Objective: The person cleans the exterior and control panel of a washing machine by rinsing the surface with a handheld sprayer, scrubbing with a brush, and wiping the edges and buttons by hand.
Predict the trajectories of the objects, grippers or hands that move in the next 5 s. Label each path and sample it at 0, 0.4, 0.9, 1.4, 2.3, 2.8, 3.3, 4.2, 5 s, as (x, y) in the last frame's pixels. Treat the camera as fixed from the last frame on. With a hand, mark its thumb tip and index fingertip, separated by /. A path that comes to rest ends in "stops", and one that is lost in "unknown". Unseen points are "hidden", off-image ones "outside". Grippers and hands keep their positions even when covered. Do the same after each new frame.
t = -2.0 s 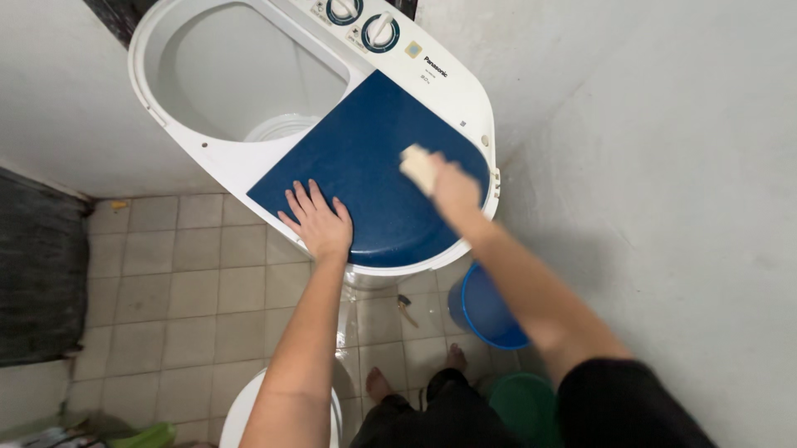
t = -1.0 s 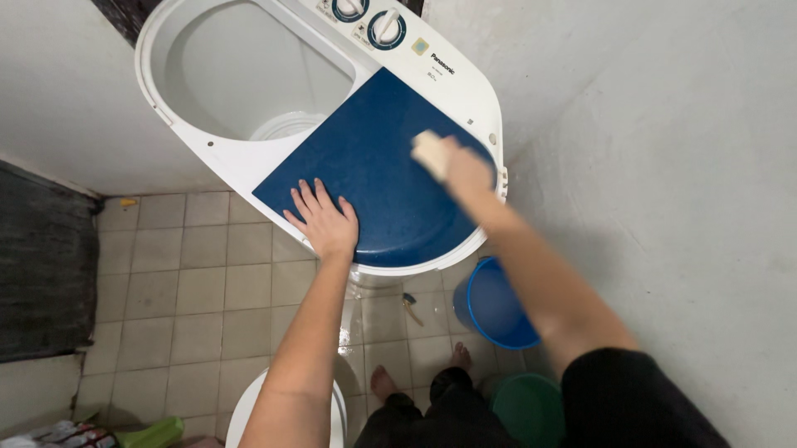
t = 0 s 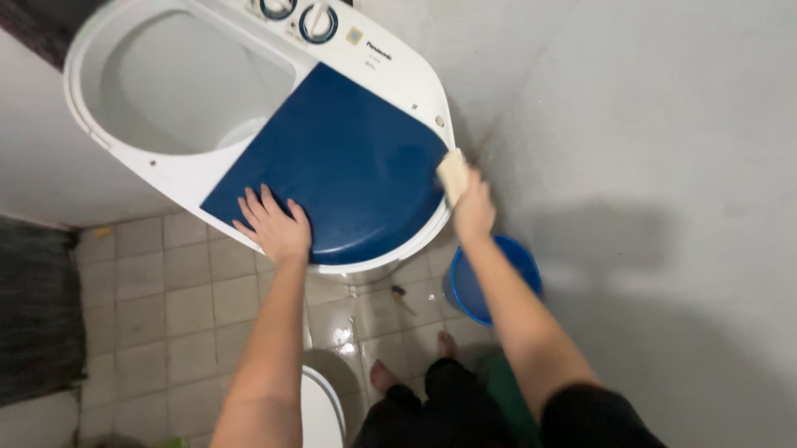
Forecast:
cream scrub brush with gray bristles: (455, 178) (457, 214) (469, 211) (472, 214) (286, 217) (225, 209) (202, 210) (150, 169) (245, 147)
left hand: (291, 201)/(262, 185) (299, 197)/(275, 176) (395, 214)/(377, 189) (397, 222)/(380, 194) (286, 228)/(247, 213) (306, 239)/(235, 215) (308, 245)/(231, 216) (306, 255)/(226, 220) (296, 229)/(228, 203)
right hand: (464, 189)/(464, 170) (452, 214)/(471, 196) (460, 211)/(479, 191) (465, 218)/(485, 198) (310, 222)/(301, 184) (259, 199)/(275, 190) (237, 204)/(248, 193) (181, 167)/(173, 147) (274, 157)/(265, 133)

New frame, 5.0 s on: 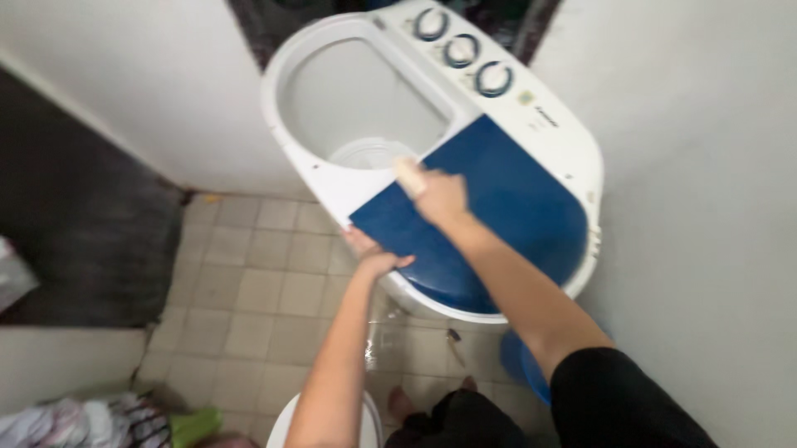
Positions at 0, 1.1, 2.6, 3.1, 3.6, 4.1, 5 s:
cream scrub brush with gray bristles: (412, 179) (593, 206) (532, 188) stops
small yellow and blue square sticker: (526, 97) (526, 97) (526, 97) (555, 120) (565, 118) (570, 96) outside
left hand: (413, 258)/(355, 225) (517, 254)/(495, 229) (535, 253)/(507, 222) (540, 251)/(510, 220) (539, 251)/(509, 219) (539, 248)/(509, 216) (534, 243)/(505, 213)
right hand: (418, 190)/(413, 168) (573, 219)/(581, 211) (525, 187)/(525, 160) (545, 123)/(540, 113) (549, 114)/(549, 116) (559, 92)/(561, 93) outside

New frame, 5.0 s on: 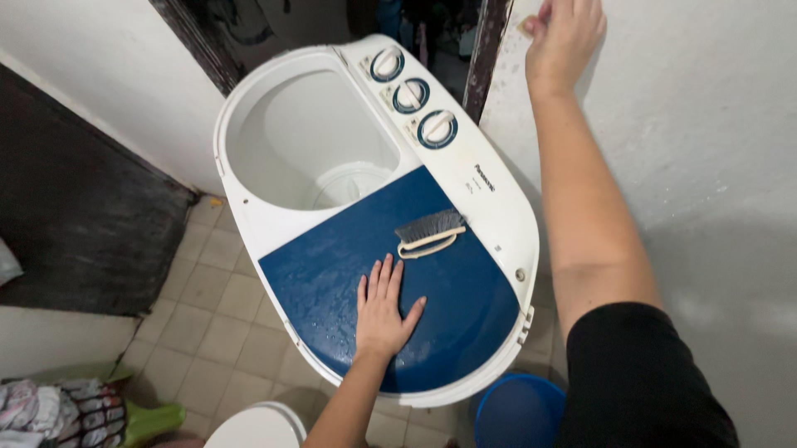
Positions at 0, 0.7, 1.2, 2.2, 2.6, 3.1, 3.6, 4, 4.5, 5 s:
cream scrub brush with gray bristles: (431, 233) (424, 246) (467, 255) (445, 202) (456, 192) (448, 209) (445, 216) (448, 190) (415, 194) (416, 193)
small yellow and blue square sticker: (527, 26) (514, 70) (500, 120) stops
left hand: (423, 300)/(397, 262) (420, 316)/(395, 276) (420, 323)/(395, 284) (419, 306)/(404, 270) (424, 305)/(410, 269) (422, 304)/(408, 269) (422, 302)/(407, 266) (423, 302)/(408, 267) stops
right hand: (533, 25)/(547, 16) (425, 266)/(423, 220) (478, 251)/(470, 232) (444, 221)/(433, 197) (455, 223)/(438, 203) (449, 234)/(431, 214) (446, 236)/(429, 216) (446, 218)/(431, 193) (420, 222)/(405, 202) (427, 218)/(409, 206)

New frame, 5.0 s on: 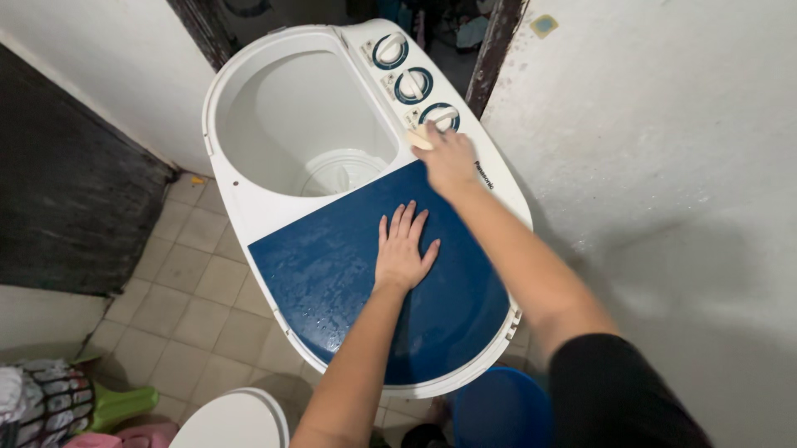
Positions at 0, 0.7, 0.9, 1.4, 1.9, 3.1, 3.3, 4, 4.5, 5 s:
cream scrub brush with gray bristles: (422, 141) (449, 139) (458, 120) (449, 123) (447, 121) (468, 107) (419, 141) (442, 183) (508, 184) (523, 191)
right hand: (434, 164)/(416, 153) (448, 157)/(437, 139) (463, 148)/(444, 128) (442, 149)/(431, 123) (445, 143)/(423, 123) (452, 128)/(455, 103) (426, 156)/(421, 133) (450, 190)/(448, 167) (498, 212)/(484, 186) (510, 221)/(500, 192)

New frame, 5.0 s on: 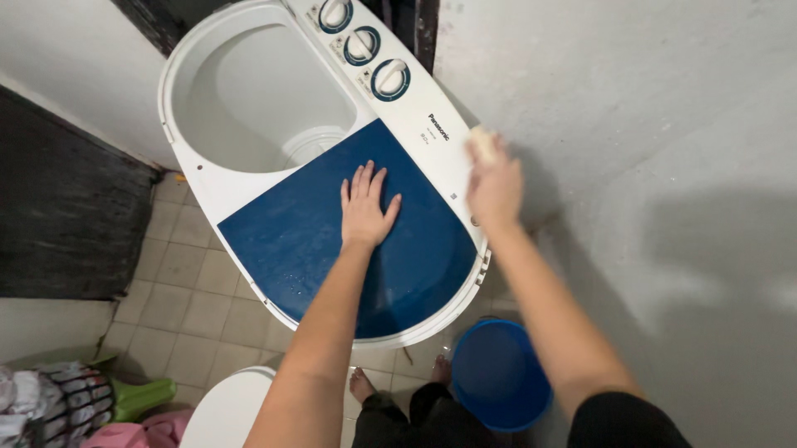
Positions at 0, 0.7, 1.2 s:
cream scrub brush with gray bristles: (483, 147) (453, 239) (469, 234)
left hand: (398, 197)/(382, 169) (374, 201)/(356, 179) (419, 192)/(401, 163)
right hand: (472, 179)/(460, 149) (445, 262)/(434, 234) (452, 248)/(456, 219)

